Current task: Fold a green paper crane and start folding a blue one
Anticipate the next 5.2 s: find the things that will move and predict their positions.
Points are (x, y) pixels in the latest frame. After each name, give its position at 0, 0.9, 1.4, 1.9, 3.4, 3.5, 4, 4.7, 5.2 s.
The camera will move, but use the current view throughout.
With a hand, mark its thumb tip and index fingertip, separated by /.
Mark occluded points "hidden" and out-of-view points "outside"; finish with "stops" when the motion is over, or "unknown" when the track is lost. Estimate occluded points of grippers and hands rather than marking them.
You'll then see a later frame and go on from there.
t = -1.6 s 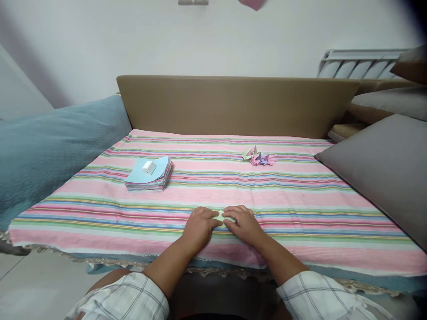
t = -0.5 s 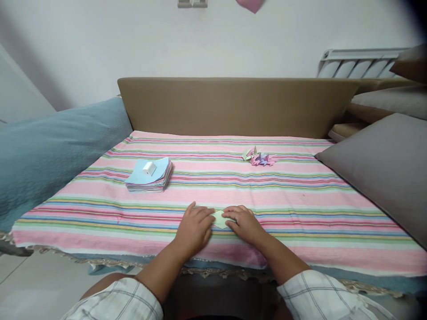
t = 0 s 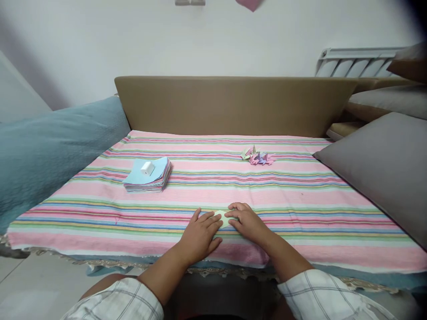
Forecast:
left hand: (221, 240)/(226, 223) (213, 242)/(216, 226) (213, 231)/(216, 220) (215, 227)/(217, 223) (220, 235)/(224, 222) (221, 239)/(223, 222) (223, 244)/(224, 222) stops
right hand: (231, 220)/(225, 215) (224, 249)/(219, 220) (224, 248)/(219, 220) (225, 233)/(219, 219) (225, 215)/(228, 219) (225, 215)/(228, 218) (223, 211)/(223, 212) (224, 210)/(230, 210) (222, 237)/(217, 216)

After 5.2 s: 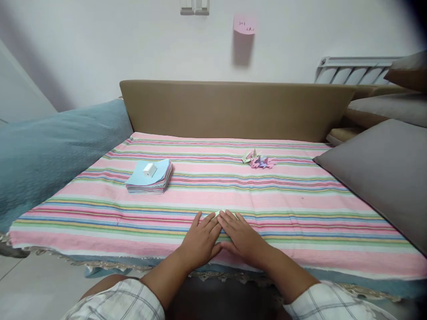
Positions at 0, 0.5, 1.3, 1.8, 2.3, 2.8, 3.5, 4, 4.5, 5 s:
left hand: (224, 245)/(226, 223) (221, 229)/(223, 225) (224, 224)/(222, 224) (220, 220)/(218, 224) (219, 220)/(217, 223) (219, 221)/(218, 221) (218, 220)/(223, 220) stops
right hand: (222, 240)/(217, 218) (231, 226)/(227, 224) (230, 224)/(230, 225) (228, 220)/(231, 223) (228, 218)/(231, 222) (228, 219)/(231, 221) (235, 224)/(226, 223) (234, 227)/(223, 224) (241, 222)/(234, 224) (229, 218)/(223, 213)

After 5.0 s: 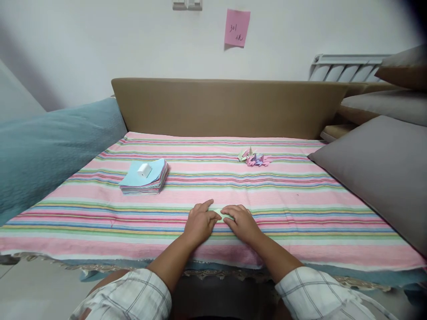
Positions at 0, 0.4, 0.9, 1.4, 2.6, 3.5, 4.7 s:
left hand: (215, 219)/(221, 219) (213, 224)/(221, 222) (208, 227)/(215, 224) (223, 241)/(226, 224) (211, 225)/(218, 224) (214, 222)/(211, 225) (212, 221)/(210, 225)
right hand: (225, 218)/(220, 213) (225, 219)/(219, 213) (225, 219)/(219, 213) (230, 216)/(223, 216) (224, 225)/(221, 221) (221, 219)/(221, 222) (220, 219)/(215, 212)

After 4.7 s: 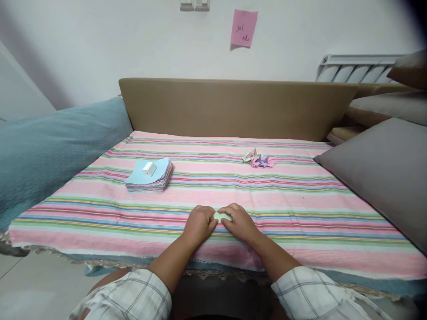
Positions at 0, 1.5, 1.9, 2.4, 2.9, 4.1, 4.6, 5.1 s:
left hand: (216, 220)/(213, 225) (212, 219)/(221, 220) (213, 220)/(220, 220) (212, 220)/(221, 221) (213, 223)/(222, 222) (214, 232)/(225, 223) (213, 232)/(225, 224) (211, 220)/(211, 222)
right hand: (224, 219)/(218, 212) (234, 226)/(219, 223) (232, 223)/(224, 225) (228, 221)/(216, 215) (229, 223)/(220, 225) (231, 223)/(221, 225) (231, 219)/(222, 217) (223, 220)/(218, 221)

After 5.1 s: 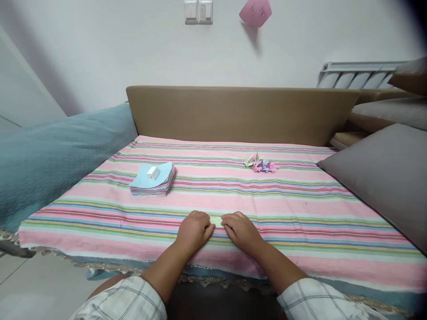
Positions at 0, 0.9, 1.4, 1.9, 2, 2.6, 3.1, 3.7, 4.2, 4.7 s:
light green folded origami paper: (217, 221) (219, 220) (221, 219) (220, 220) (220, 220) (221, 221) (222, 222) (223, 221) stops
left hand: (214, 224)/(213, 227) (218, 224)/(219, 225) (219, 224)/(222, 224) (218, 223)/(219, 223) (218, 224)/(219, 220) (218, 225)/(219, 225) stops
right hand: (226, 225)/(221, 226) (224, 221)/(221, 223) (225, 217)/(221, 217) (224, 218)/(220, 218) (224, 219)/(221, 220) (223, 224)/(221, 225) (226, 225)/(223, 223) (229, 223)/(225, 222) (230, 225)/(226, 226) (240, 224)/(235, 225)

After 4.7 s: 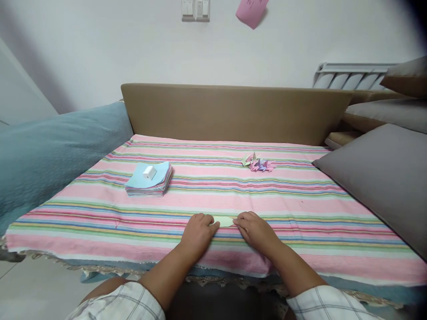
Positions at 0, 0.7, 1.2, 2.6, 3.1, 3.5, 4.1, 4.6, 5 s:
light green folded origami paper: (223, 221) (217, 221) (216, 221) (216, 220) (212, 222) (217, 213) (223, 208) (225, 210) (226, 211)
left hand: (214, 229)/(219, 225) (212, 227)/(214, 228) (211, 226)/(212, 223) (212, 222)/(209, 225) (189, 209)/(192, 204) (215, 227)/(214, 218) (219, 219)/(220, 212) (220, 222)/(221, 218) (219, 221)/(224, 217)
right hand: (237, 224)/(232, 225) (221, 227)/(221, 227) (221, 226)/(221, 227) (220, 225)/(219, 222) (222, 223)/(219, 222) (224, 217)/(219, 215) stops

